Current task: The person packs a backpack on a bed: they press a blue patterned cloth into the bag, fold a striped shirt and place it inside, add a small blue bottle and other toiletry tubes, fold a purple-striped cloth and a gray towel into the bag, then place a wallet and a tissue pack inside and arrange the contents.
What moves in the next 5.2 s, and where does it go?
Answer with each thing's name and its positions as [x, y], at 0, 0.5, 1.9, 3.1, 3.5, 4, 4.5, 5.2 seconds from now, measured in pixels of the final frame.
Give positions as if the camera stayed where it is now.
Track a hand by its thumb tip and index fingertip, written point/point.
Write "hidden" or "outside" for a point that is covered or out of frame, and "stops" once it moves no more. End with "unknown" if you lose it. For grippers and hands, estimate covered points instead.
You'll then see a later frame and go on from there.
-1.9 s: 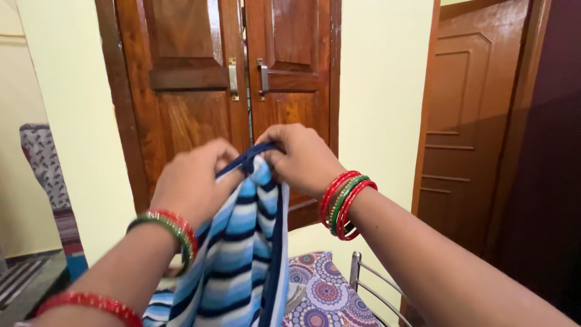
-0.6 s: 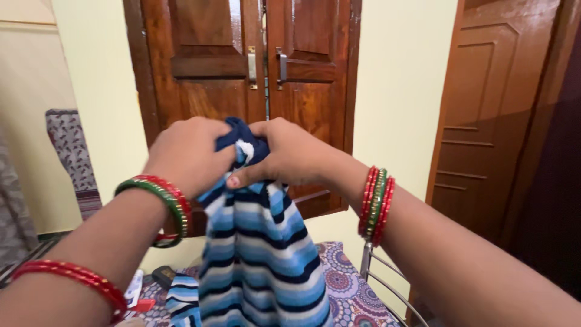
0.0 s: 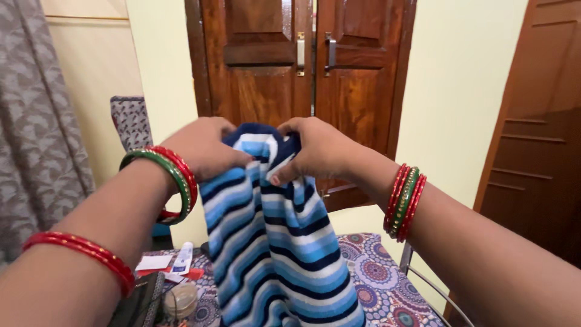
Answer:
blue, white and navy striped cloth: [272, 236] [258, 247] [232, 240] [212, 228] [242, 249] [246, 258] [228, 258] [239, 237]
left hand: [248, 161]/[235, 138] [236, 175]/[226, 169] [234, 156]/[229, 163] [160, 127]/[157, 131] [228, 163]/[223, 170] [258, 182]/[246, 172] [216, 170]/[206, 155] [233, 165]/[228, 162]
right hand: [275, 182]/[279, 134] [260, 174]/[246, 154] [238, 142]/[237, 138] [286, 156]/[276, 152] [249, 155]/[241, 149] [253, 160]/[248, 154] [235, 172]/[232, 176] [245, 149]/[242, 138]

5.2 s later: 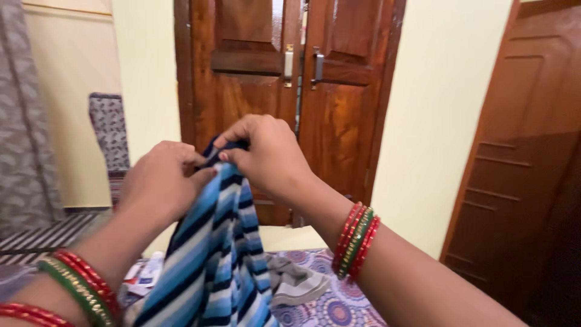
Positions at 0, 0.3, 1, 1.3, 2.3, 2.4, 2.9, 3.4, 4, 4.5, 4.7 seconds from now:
blue, white and navy striped cloth: [213, 250] [229, 224] [264, 149] [300, 80] hidden hidden hidden hidden outside outside outside
left hand: [212, 173]/[207, 169] [209, 168]/[203, 165] outside/[187, 2] outside unknown
right hand: [226, 157]/[223, 145] [251, 127]/[245, 117] [367, 37]/[371, 26] outside unknown

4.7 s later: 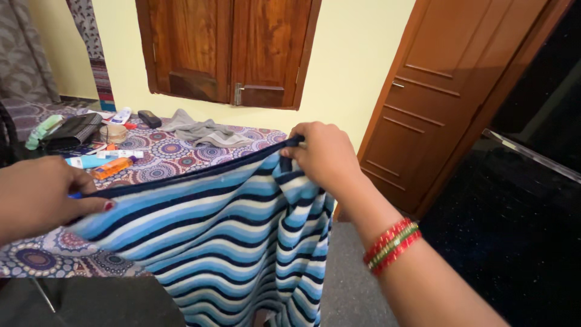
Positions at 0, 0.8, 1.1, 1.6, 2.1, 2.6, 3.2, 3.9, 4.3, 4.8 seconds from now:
blue, white and navy striped cloth: [236, 232] [191, 241] [180, 239] [186, 201] [150, 173] [152, 109] [177, 23] [185, 181] [189, 184] [190, 184]
left hand: [108, 208]/[84, 204] [198, 155]/[199, 155] [177, 161]/[174, 154] [88, 191]/[68, 185] [59, 117]/[18, 107] [38, 37]/[28, 48] outside [113, 224]/[108, 216] [141, 179]/[132, 177] [179, 219]/[165, 188]
right hand: [286, 153]/[295, 143] [206, 165]/[210, 148] [185, 155]/[187, 142] [237, 115]/[239, 107] [246, 97]/[250, 87] [243, 38]/[245, 36] outside [245, 215]/[244, 209] [244, 177]/[252, 174] [205, 205]/[224, 180]

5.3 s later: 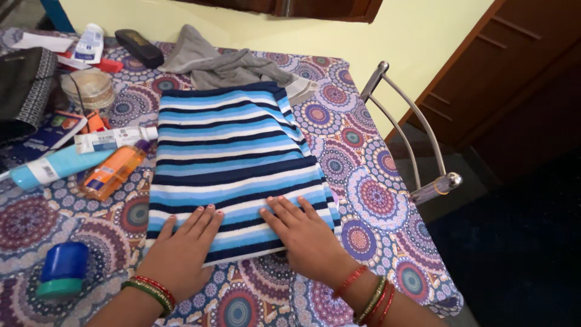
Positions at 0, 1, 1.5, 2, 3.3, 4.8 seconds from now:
blue, white and navy striped cloth: [234, 173] [224, 132] [225, 148] [223, 138] outside outside
left hand: [207, 267]/[219, 213] [169, 95]/[147, 84] [181, 114]/[146, 96] [265, 149]/[229, 117] outside outside
right hand: [292, 248]/[264, 210] [285, 93]/[292, 88] [279, 106]/[298, 122] [270, 124]/[266, 132] outside unknown

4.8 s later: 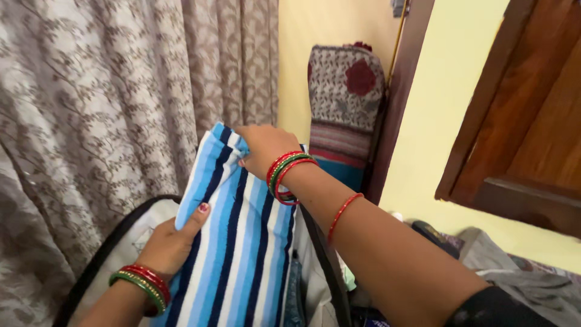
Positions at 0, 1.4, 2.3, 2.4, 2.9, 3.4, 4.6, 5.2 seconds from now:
blue, white and navy striped cloth: [231, 236] [251, 288] [245, 313] [243, 312] [248, 320] [252, 326] [241, 301] [242, 298]
left hand: [205, 208]/[207, 233] [218, 225]/[206, 207] [215, 205]/[205, 195] [234, 220]/[226, 216] [234, 272]/[237, 243] [241, 275]/[230, 253] outside/[244, 284] outside/[251, 260]
right hand: [241, 162]/[235, 130] [226, 272]/[231, 239] [222, 277]/[240, 263] [227, 278]/[253, 254] [229, 286]/[263, 237] [230, 282]/[265, 243] outside/[250, 276] outside/[261, 272]

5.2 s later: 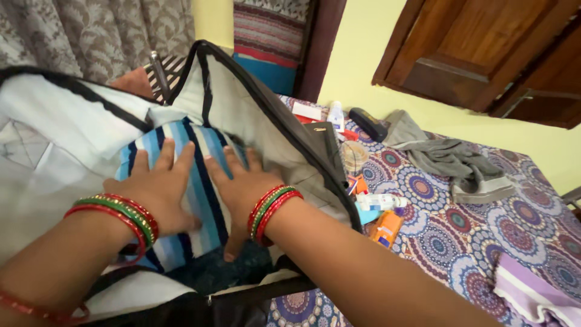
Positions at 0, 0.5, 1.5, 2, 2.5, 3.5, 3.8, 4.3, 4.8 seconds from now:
blue, white and navy striped cloth: [186, 191] [158, 172] stops
light blue toiletry tube: [368, 214] [368, 214] [368, 214] [368, 214] [367, 207] [367, 192] [386, 159] outside [226, 71]
left hand: [197, 237]/[192, 144] [254, 190]/[245, 87] [404, 150]/[381, 88] [375, 189]/[361, 140] [343, 229]/[341, 206] [366, 203]/[365, 182] [384, 176]/[375, 148] [414, 40]/outside [218, 105]/[208, 62]
right hand: [237, 264]/[207, 153] [269, 177]/[256, 97] [403, 163]/[410, 99] [383, 190]/[384, 141] [358, 237]/[355, 195] [361, 213]/[361, 182] [366, 181]/[372, 145] [388, 59]/outside [206, 124]/[231, 35]

